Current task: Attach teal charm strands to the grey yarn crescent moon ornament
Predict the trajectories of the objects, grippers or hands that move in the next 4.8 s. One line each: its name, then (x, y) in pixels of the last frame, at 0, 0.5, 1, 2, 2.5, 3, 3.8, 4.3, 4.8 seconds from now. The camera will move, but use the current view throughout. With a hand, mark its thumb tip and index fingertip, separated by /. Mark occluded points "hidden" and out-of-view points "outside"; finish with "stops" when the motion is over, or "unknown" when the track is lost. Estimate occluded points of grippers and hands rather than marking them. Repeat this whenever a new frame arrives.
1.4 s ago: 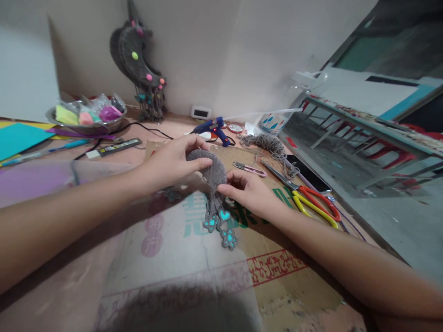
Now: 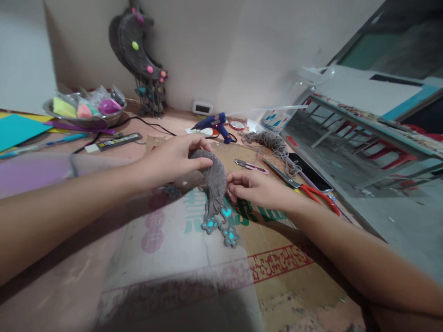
grey yarn crescent moon with teal charms: (215, 172) (205, 177) (208, 188) (184, 162) stops
teal heart and flower charm strand: (228, 224) (223, 217) (221, 211) (224, 183) (223, 186) (228, 181) (225, 190) (224, 196) (225, 174)
short piece of grey yarn: hidden (218, 172) (218, 172) (226, 170) (240, 175) (251, 175) (236, 177) (228, 178) (238, 175)
left hand: (210, 161)/(210, 157) (199, 161)/(199, 154) (204, 186)/(211, 184) (228, 181)/(217, 195) (226, 183)/(215, 197) (229, 184)/(225, 190) (227, 189)/(217, 199) (227, 193)/(219, 203) (228, 171)/(225, 182)
right hand: (229, 190)/(226, 193) (224, 190)/(223, 189) (219, 186)/(220, 188) (235, 169)/(237, 173) (252, 154)/(256, 159) (297, 118)/(301, 124) (234, 184)/(227, 186) (242, 176)/(240, 178) (277, 133)/(277, 127)

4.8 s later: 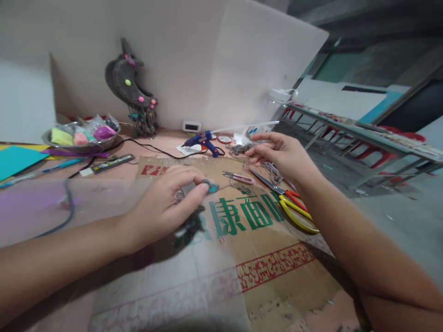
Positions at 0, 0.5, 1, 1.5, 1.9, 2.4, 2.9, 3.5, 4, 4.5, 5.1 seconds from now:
teal heart and flower charm strand: (206, 188) (167, 138) (171, 138) (172, 137) (199, 214) (201, 219) stops
pink thread snips: (239, 177) (239, 177) (239, 177) (239, 177) (239, 177) (239, 177) (239, 169) (227, 167) (223, 160) (220, 159) (213, 160)
left hand: (205, 186)/(205, 195) (166, 118)/(179, 131) (172, 121)/(180, 141) (171, 119)/(180, 139) (203, 209)/(198, 217) (195, 181)/(198, 183) (225, 171)/(226, 157) (212, 164)/(214, 166) (149, 147)/(143, 151) unknown
right hand: (251, 147)/(251, 142) (238, 165)/(234, 173) (226, 166)/(213, 157) (228, 155)/(221, 150) (225, 144)/(223, 157) (238, 160)/(237, 163) (236, 170)/(237, 171) (222, 170)/(226, 172) (228, 163)/(228, 164) (225, 161)/(220, 165) (214, 162)/(208, 152)

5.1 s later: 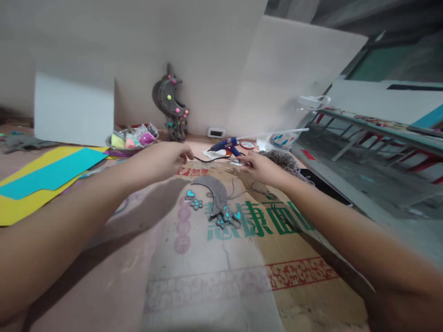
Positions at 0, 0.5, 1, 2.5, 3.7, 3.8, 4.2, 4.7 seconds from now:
grey yarn crescent moon with teal charms: (217, 189) (217, 189) (196, 177) (195, 183) stops
teal heart and flower charm strand: (233, 219) (233, 219) (233, 219) (229, 166) (209, 158) (215, 162) (220, 173) (221, 177)
blue hot glue gun: (226, 145) (226, 145) (226, 145) (226, 145) (238, 140) (248, 136) (286, 148) (280, 164)
left hand: (188, 160)/(192, 161) (211, 182)/(206, 177) (194, 158)/(192, 158) (231, 157)/(229, 160) (217, 154)/(217, 162) (219, 159)/(219, 168) (221, 169)/(219, 172) (219, 171)/(216, 173)
right hand: (240, 168)/(234, 158) (235, 189)/(234, 191) (264, 156)/(259, 152) (262, 163)/(259, 168) (233, 148)/(235, 152) (239, 146)/(237, 150) (272, 160)/(264, 169) (266, 175)/(269, 187)

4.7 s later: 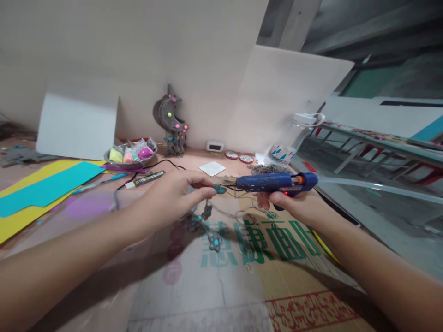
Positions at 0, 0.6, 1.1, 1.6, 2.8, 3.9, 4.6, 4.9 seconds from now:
teal heart and flower charm strand: (214, 196) (212, 195) (212, 195) (212, 195) (203, 177) (211, 194) (216, 197) (216, 201)
short piece of grey yarn: (246, 211) (246, 211) (246, 211) (246, 211) (246, 211) (261, 204) (237, 215) (237, 214)
blue hot glue gun: (276, 184) (274, 185) (274, 185) (274, 185) (233, 160) stops
left hand: (213, 189)/(211, 191) (212, 189)/(212, 190) (212, 189)/(212, 191) (212, 188)/(212, 190) (204, 167)/(207, 169) (213, 186)/(212, 189) (218, 194)/(216, 198) (219, 197)/(218, 199)
right hand: (263, 194)/(266, 206) (259, 194)/(265, 205) (259, 195)/(261, 196) (257, 193)/(263, 201) (231, 166)/(234, 167) (215, 199)/(217, 202) (243, 188)/(238, 191) (240, 193)/(228, 188)

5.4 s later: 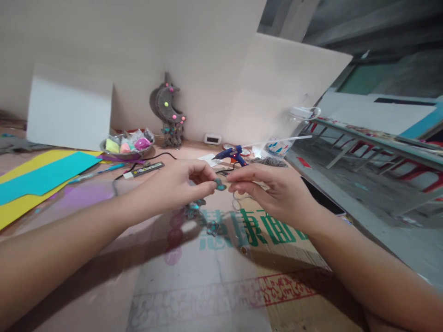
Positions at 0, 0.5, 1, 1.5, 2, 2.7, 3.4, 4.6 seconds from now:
right hand: (237, 183)/(227, 178) (232, 185)/(231, 187) (236, 186)/(224, 189) (237, 188)/(224, 189) (234, 188)/(231, 180) (227, 190)/(226, 179) (234, 186)/(226, 186) (230, 186)/(227, 173)

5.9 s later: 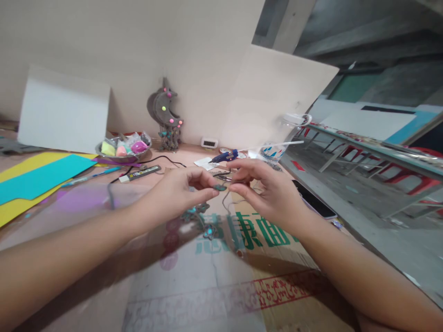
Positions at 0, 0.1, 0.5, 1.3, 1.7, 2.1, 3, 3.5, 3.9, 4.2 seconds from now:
teal heart and flower charm strand: (215, 192) (215, 192) (215, 193) (214, 193) (217, 189) (222, 194) (210, 198) (212, 203) (221, 207) (217, 202)
short piece of grey yarn: (225, 201) (225, 202) (221, 204) (217, 206) (214, 207) (212, 211) (233, 201) (236, 201) (231, 208) (235, 203)
left hand: (217, 192)/(216, 191) (219, 192)/(215, 190) (219, 191)/(215, 189) (219, 193)/(215, 191) (216, 193)/(220, 182) (219, 195)/(225, 190) (215, 191)/(212, 179) (219, 198)/(220, 192) (223, 198)/(223, 197) (213, 179)/(209, 186)
right hand: (230, 186)/(228, 168) (233, 182)/(227, 175) (231, 186)/(230, 176) (224, 191)/(224, 173) (231, 193)/(225, 188) (231, 198)/(222, 192) (234, 177)/(232, 181) (235, 175)/(235, 178) (223, 193)/(221, 194) (237, 180)/(236, 184)

